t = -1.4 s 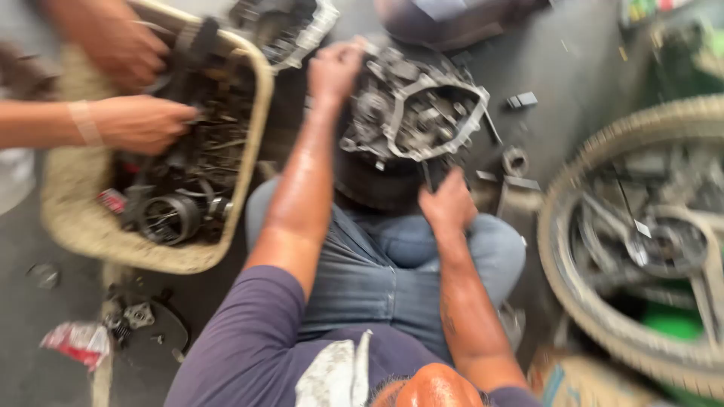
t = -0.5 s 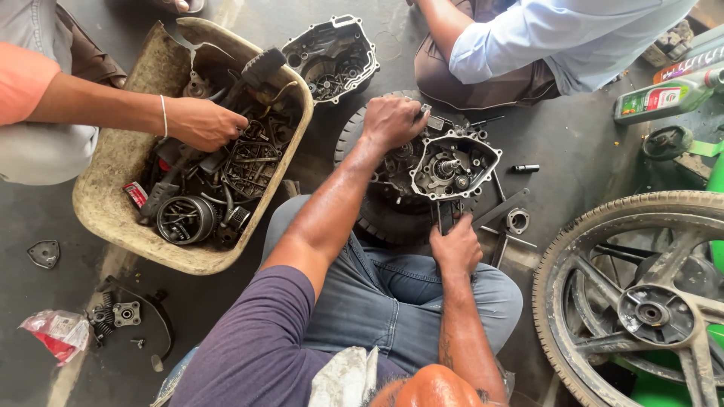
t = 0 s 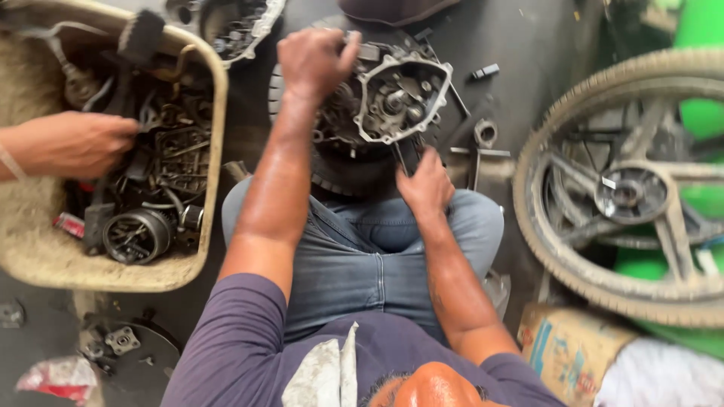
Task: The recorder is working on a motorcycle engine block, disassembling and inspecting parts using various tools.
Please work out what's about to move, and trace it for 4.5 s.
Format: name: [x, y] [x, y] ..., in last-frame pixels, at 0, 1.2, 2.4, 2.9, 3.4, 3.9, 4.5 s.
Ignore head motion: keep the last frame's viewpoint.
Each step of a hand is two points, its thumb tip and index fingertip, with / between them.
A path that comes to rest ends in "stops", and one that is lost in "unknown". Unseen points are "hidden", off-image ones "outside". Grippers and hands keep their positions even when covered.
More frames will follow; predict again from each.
bunch of long bolts: hidden hidden hidden hidden hidden [397, 144] [379, 130]
left hand: [359, 39]/[338, 54] [352, 34]/[340, 50] [346, 47]/[328, 67] [352, 52]/[332, 70] [352, 83]/[346, 112] [367, 110]/[401, 132] [334, 104]/[384, 99]
right hand: [399, 164]/[423, 148] [410, 166]/[425, 153] [415, 150]/[432, 134] [417, 152]/[434, 135] [412, 149]/[438, 134] [418, 143]/[442, 129] [390, 150]/[396, 142]

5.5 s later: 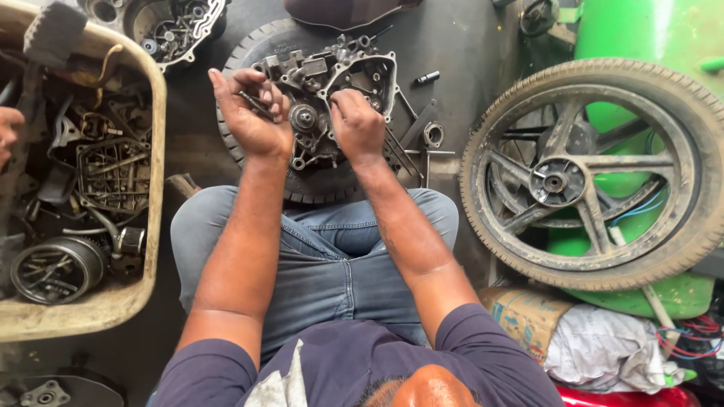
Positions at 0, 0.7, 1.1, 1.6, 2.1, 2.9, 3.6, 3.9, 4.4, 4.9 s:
bunch of long bolts: [256, 104] [264, 101] [261, 105] [262, 114] [266, 124] [268, 119] [283, 116] [291, 120] [290, 120] [320, 133]
left hand: [207, 76]/[257, 82] [216, 72]/[263, 79] [221, 76]/[263, 86] [226, 83]/[264, 92] [234, 88]/[268, 100] [235, 83]/[270, 93] [252, 78]/[289, 94] [269, 86]/[299, 102] [270, 92]/[296, 104] [261, 108]/[317, 90]
right hand: [333, 103]/[333, 96] [337, 98]/[336, 99] [328, 102]/[330, 94] [337, 105]/[331, 94] [334, 113]/[326, 101] [367, 90]/[371, 87] [400, 112]/[404, 107] [401, 111]/[404, 110] [402, 112]/[403, 112] [387, 137]/[393, 139]

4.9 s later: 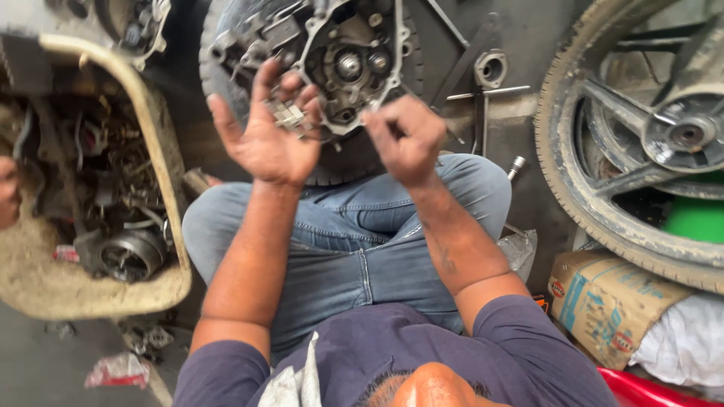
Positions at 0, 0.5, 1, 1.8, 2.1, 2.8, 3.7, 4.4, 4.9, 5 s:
bunch of long bolts: [287, 116] [309, 119] [311, 126] [322, 133] [324, 135] [322, 133] [323, 135] [302, 136] [244, 121] [241, 118]
single steel bolt: hidden hidden hidden [333, 139] [334, 140] [344, 146] [343, 142] [356, 141] [412, 74] [411, 72]
left hand: [209, 101]/[270, 63] [225, 100]/[305, 46] [228, 103]/[311, 56] [236, 108]/[334, 62] [239, 110]/[335, 64] [238, 106]/[326, 59] [239, 107]/[337, 64] [223, 108]/[319, 65] [168, 105]/[256, 102] [167, 101]/[255, 100]
right hand: [370, 111]/[378, 113] [338, 139]/[329, 124] [338, 139]/[342, 128] [340, 146]/[343, 118] [340, 149]/[342, 120] [342, 152]/[355, 133] [353, 149]/[362, 144] [366, 145]/[375, 139] [422, 77]/[432, 64] [422, 75]/[431, 65]

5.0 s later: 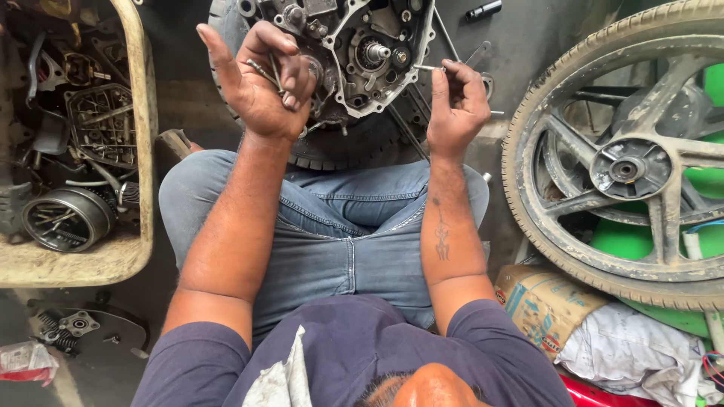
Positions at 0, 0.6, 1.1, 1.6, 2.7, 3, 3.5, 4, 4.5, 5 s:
bunch of long bolts: [269, 75] [264, 66] [266, 63] [269, 64] [274, 67] [274, 69] [273, 68] [273, 64] [272, 62] [234, 26]
single steel bolt: [428, 68] [433, 45] [409, 33] hidden hidden hidden hidden hidden hidden hidden
left hand: [196, 39]/[288, 58] [213, 21]/[276, 36] [216, 19]/[278, 36] [222, 17]/[281, 35] [229, 19]/[287, 39] [228, 19]/[288, 39] [226, 19]/[286, 37] [226, 16]/[288, 34] [225, 13]/[282, 33] outside
right hand: [437, 73]/[447, 64] [434, 54]/[441, 45] [414, 35]/[419, 29] [416, 27]/[423, 25] [410, 31]/[414, 27] [408, 32]/[413, 28] [408, 38]/[410, 33] [413, 37]/[410, 29] [459, 100]/[461, 99] [508, 190]/[514, 190]

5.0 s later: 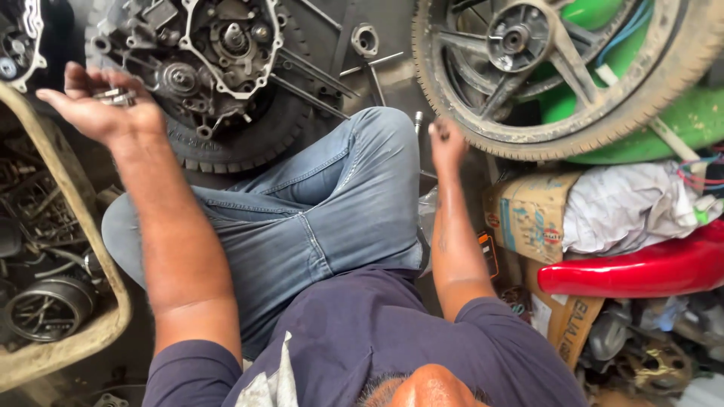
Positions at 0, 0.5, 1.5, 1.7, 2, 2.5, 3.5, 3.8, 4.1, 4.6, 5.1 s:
bunch of long bolts: [115, 97] [354, 185] [296, 179] [201, 243] hidden hidden hidden hidden hidden hidden hidden
large T-handle socket wrench: [377, 86] [377, 86] [377, 86] [377, 86] [377, 86] [377, 86] [377, 86] [389, 55] [414, 64] [537, 64] [258, 17]
left hand: [33, 100]/[78, 77] [359, 164]/[352, 173] [244, 173]/[276, 158] [158, 211]/[201, 203] [18, 364]/[55, 368] [147, 311]/[135, 302] [103, 319]/[81, 323] [44, 354]/[40, 362] outside [99, 116]/[87, 101] [107, 47]/[103, 47]
right hand: [432, 125]/[438, 123] [356, 155]/[333, 154] [323, 144]/[313, 175] [212, 272]/[208, 264] [284, 191]/[282, 186] [422, 129]/[420, 133] [364, 107]/[364, 108] [368, 96]/[373, 96] [387, 90]/[395, 85] [482, 33]/[466, 24] outside

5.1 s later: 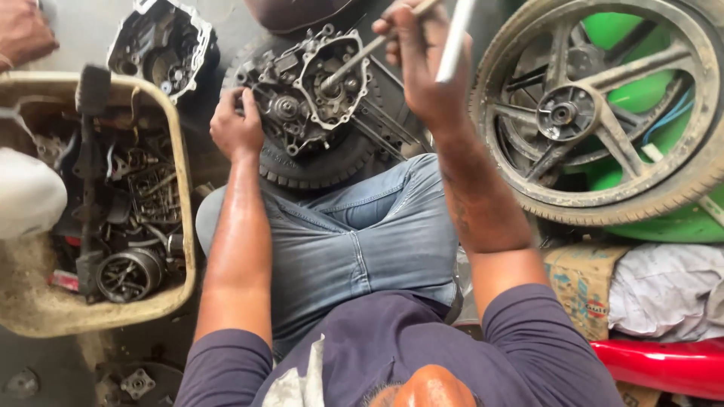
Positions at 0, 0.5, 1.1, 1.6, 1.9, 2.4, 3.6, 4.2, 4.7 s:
large T-handle socket wrench: [382, 41] [330, 38] [331, 17] [325, 23] [326, 17] [331, 19] [313, 13] [313, 16] [309, 26]
right hand: [406, 12]/[395, 13] [327, 29]/[326, 28] [313, 29]/[314, 22] [309, 36]/[307, 25] [303, 29]/[312, 22] [306, 21]/[309, 25] [305, 25]/[298, 17] [311, 27]/[303, 13] [301, 29]/[302, 16]

